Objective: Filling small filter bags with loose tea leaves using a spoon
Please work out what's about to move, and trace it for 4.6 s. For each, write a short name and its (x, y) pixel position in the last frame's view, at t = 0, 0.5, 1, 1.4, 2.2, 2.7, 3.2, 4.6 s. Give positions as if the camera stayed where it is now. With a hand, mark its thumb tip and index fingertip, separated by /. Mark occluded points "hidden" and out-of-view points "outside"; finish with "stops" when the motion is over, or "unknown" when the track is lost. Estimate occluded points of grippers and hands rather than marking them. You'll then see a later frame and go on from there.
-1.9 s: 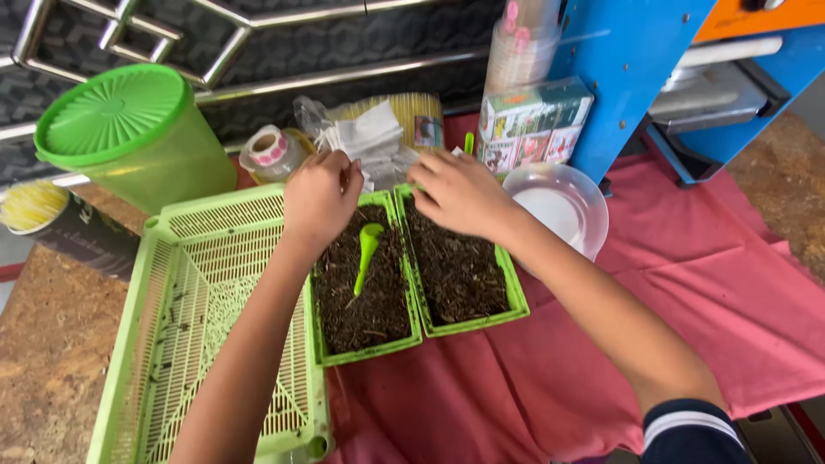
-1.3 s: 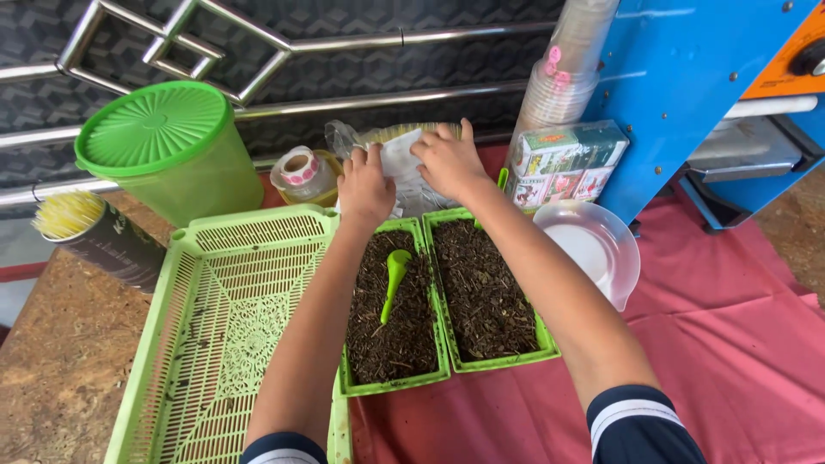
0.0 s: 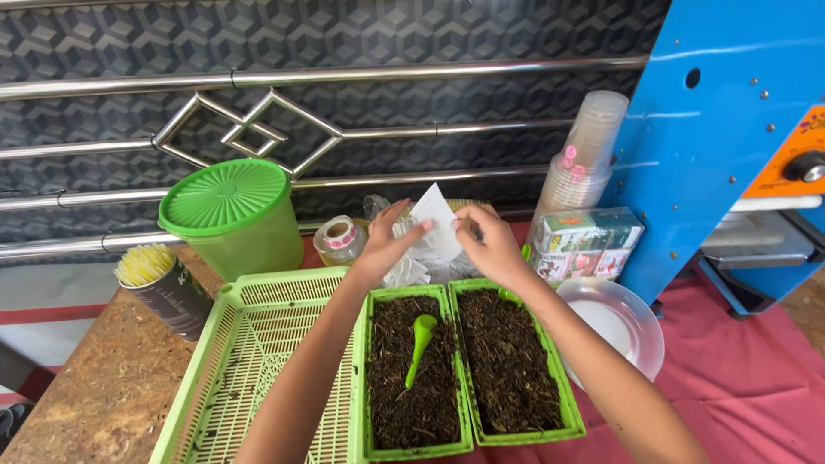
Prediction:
white filter bag: (436, 222) (499, 282) (498, 352) (488, 346) (496, 325) (493, 334) (485, 334) (501, 344)
left hand: (431, 230)/(410, 207) (495, 269)/(478, 272) (495, 355)/(489, 350) (481, 360)/(482, 357) (484, 354)/(492, 337) (488, 364)/(495, 341) (478, 357)/(482, 337) (478, 353)/(480, 347)
right hand: (459, 229)/(454, 220) (539, 296)/(547, 277) (506, 338)/(502, 330) (503, 346)/(501, 337) (511, 357)/(512, 325) (510, 348)/(499, 338) (503, 361)/(503, 337) (508, 364)/(507, 334)

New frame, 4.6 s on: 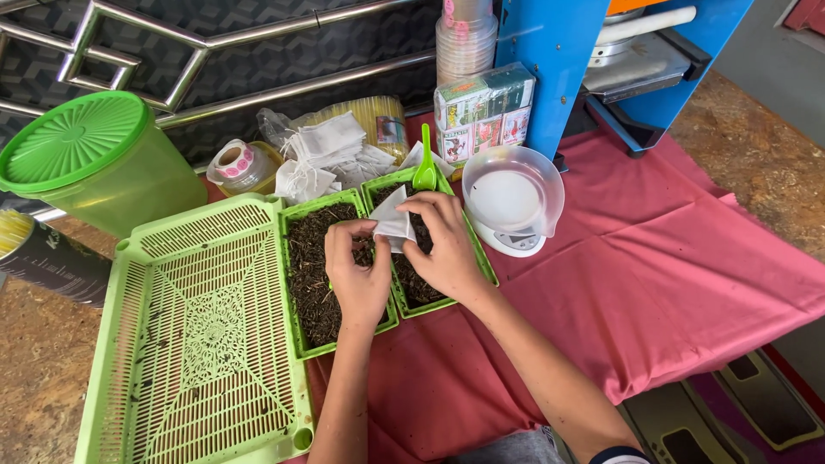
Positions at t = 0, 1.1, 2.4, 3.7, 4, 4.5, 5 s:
white filter bag: (393, 218) (401, 209) (405, 236) (391, 230) (384, 231) (384, 236) (384, 239)
left hand: (377, 235)/(374, 227) (374, 236)/(369, 221) (387, 236)/(380, 213) (371, 228)/(376, 216) (360, 227)/(366, 218) (355, 227)/(358, 216) (352, 228)/(355, 218)
right hand: (411, 239)/(399, 209) (433, 201)/(425, 191) (422, 207)/(412, 203) (410, 222)/(403, 217) stops

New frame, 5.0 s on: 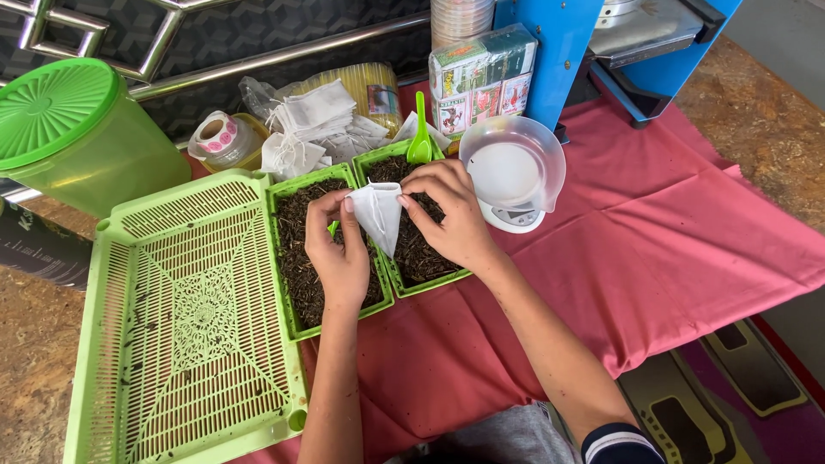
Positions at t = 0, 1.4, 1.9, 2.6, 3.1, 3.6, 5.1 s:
white filter bag: (378, 215) (362, 208) (366, 207) (356, 207) (371, 212) (374, 217) (372, 223)
green plastic spoon: (420, 131) (420, 131) (418, 120) (418, 159) (421, 170) (421, 180) (412, 180)
left hand: (344, 204)/(346, 193) (332, 203)/(339, 190) (339, 203)/(346, 191) (339, 205)/(347, 194) (358, 212)/(369, 204) (364, 214)/(372, 209) (365, 212)/(370, 207)
right hand: (402, 196)/(402, 195) (407, 158)/(418, 128) (405, 125)/(428, 95) (425, 146)/(422, 149) (420, 162)/(422, 173) (428, 161)/(419, 172) (416, 161)/(408, 170)

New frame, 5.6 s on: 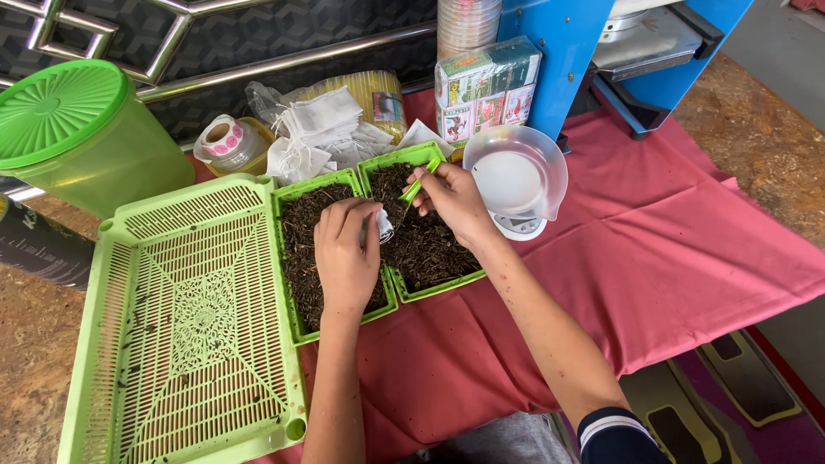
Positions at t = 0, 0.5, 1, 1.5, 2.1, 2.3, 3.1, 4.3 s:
white filter bag: (382, 227) (377, 216) (382, 221) (385, 220) (388, 222) (382, 219) (365, 218) (367, 222)
green plastic spoon: (415, 188) (423, 180) (415, 185) (405, 187) (403, 187) (398, 189) (388, 191) (415, 170)
left hand: (374, 214)/(379, 209) (394, 217)/(372, 185) (404, 227)/(378, 192) (403, 224)/(380, 192) (402, 227)/(384, 195) (396, 222)/(371, 188) (384, 223)/(343, 185) (380, 226)/(360, 214)
right hand: (420, 170)/(413, 178) (428, 163)/(419, 170) (417, 170)/(408, 176) (401, 183)/(400, 175) (403, 181)/(401, 175) (396, 185)/(396, 178) (397, 186)/(394, 177) (449, 151)/(447, 149)

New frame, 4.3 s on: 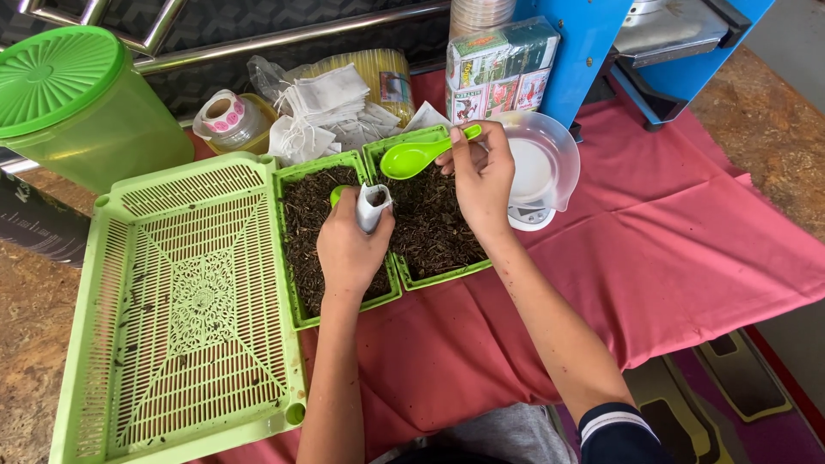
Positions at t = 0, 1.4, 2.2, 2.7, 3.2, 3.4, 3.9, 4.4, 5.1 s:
green plastic spoon: (425, 153) (434, 171) (445, 170) (444, 164) (431, 169) (428, 171) (412, 177) (389, 179) (386, 171)
left hand: (386, 211)/(366, 198) (390, 213)/(366, 197) (388, 214)/(363, 199) (401, 218)/(375, 195) (400, 223)/(375, 197) (404, 223)/(376, 200) (404, 221)/(370, 198) (386, 206)/(355, 192) (384, 202)/(356, 190)
right hand: (461, 136)/(459, 133) (444, 149)/(442, 156) (475, 141)/(463, 150) (473, 135)/(462, 143) (454, 140)/(442, 148) (449, 143)/(438, 150) (426, 155)/(415, 157) (409, 174)/(393, 165) (423, 165)/(409, 157)

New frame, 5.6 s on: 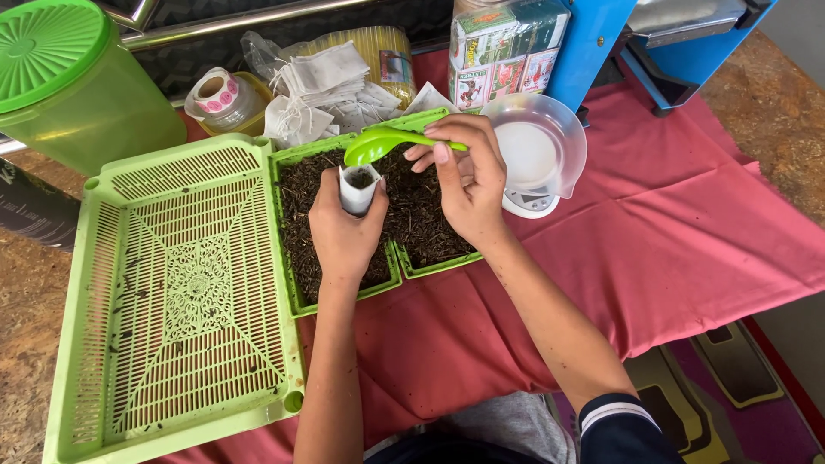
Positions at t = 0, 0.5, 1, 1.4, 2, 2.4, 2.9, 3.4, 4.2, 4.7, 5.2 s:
white filter bag: (357, 188) (372, 199) (368, 199) (365, 209) (359, 213) (369, 198) (385, 172) (380, 185) (372, 186) (375, 182) (403, 164)
green plastic spoon: (393, 139) (449, 121) (444, 138) (448, 149) (429, 158) (447, 141) (447, 141) (447, 141) (447, 141) (447, 141) hidden
left hand: (382, 185)/(355, 174) (388, 194)/(370, 179) (385, 188)/(369, 182) (355, 176)/(371, 181) (308, 190)/(347, 180) (342, 177)/(344, 176) (359, 175)/(362, 169) (355, 172)/(364, 175) (329, 174)/(348, 190) (365, 174)/(362, 184) (336, 172)/(328, 154)
right hand: (444, 145)/(430, 133) (477, 116)/(474, 94) (463, 123)/(464, 102) (464, 122)/(476, 101) (427, 145)/(435, 101) (388, 201)/(376, 182) (407, 161)/(406, 159) (406, 166)/(403, 165) (393, 194)/(394, 178) (385, 213)/(382, 181) (427, 161)/(428, 128)

